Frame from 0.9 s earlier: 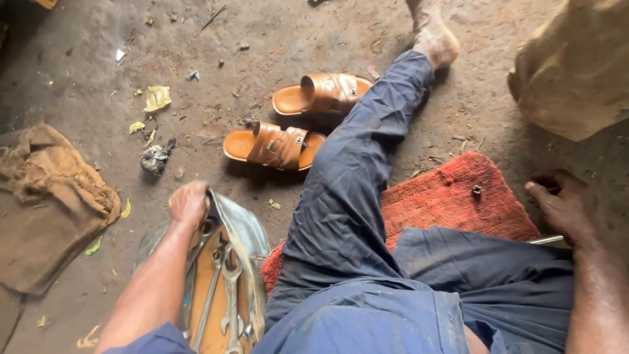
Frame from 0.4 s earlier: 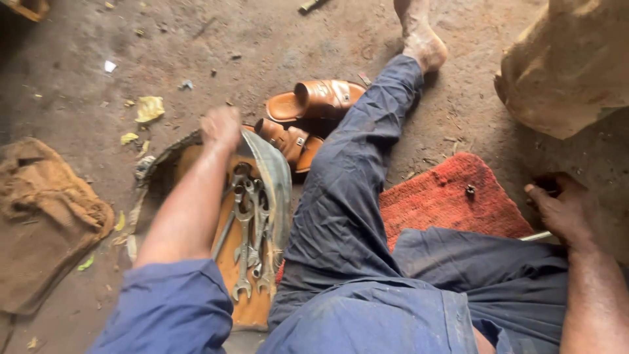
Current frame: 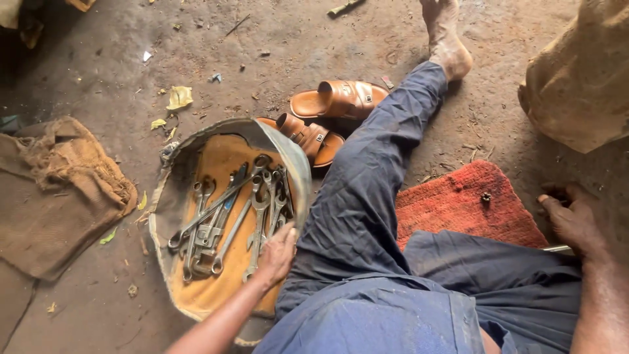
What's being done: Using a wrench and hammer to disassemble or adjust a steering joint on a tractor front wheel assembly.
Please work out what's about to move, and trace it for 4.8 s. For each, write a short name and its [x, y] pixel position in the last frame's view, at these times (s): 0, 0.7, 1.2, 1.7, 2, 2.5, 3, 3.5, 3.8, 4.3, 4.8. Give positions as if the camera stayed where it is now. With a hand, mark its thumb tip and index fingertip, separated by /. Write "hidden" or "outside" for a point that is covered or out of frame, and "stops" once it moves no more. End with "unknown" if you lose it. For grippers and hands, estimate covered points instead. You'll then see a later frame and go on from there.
grey tool bag with orange lining: [231, 226] [233, 239] stops
large open-ended wrench: [258, 236] [258, 236] [258, 236] [254, 243] [252, 244] [243, 247] stops
long silver ring wrench: hidden hidden [299, 231] [298, 241] [298, 241] [298, 241] [300, 242] [296, 234] [301, 229] [218, 227] [219, 245]
left hand: [290, 222]/[290, 213] [285, 229]/[271, 225] [293, 257]/[285, 253] [261, 268]/[252, 261] [253, 269]/[245, 260] [250, 273]/[243, 265] [297, 271]/[287, 265] [300, 248]/[286, 254] [309, 245]/[300, 252] [221, 235]/[209, 239] [304, 266]/[298, 265]

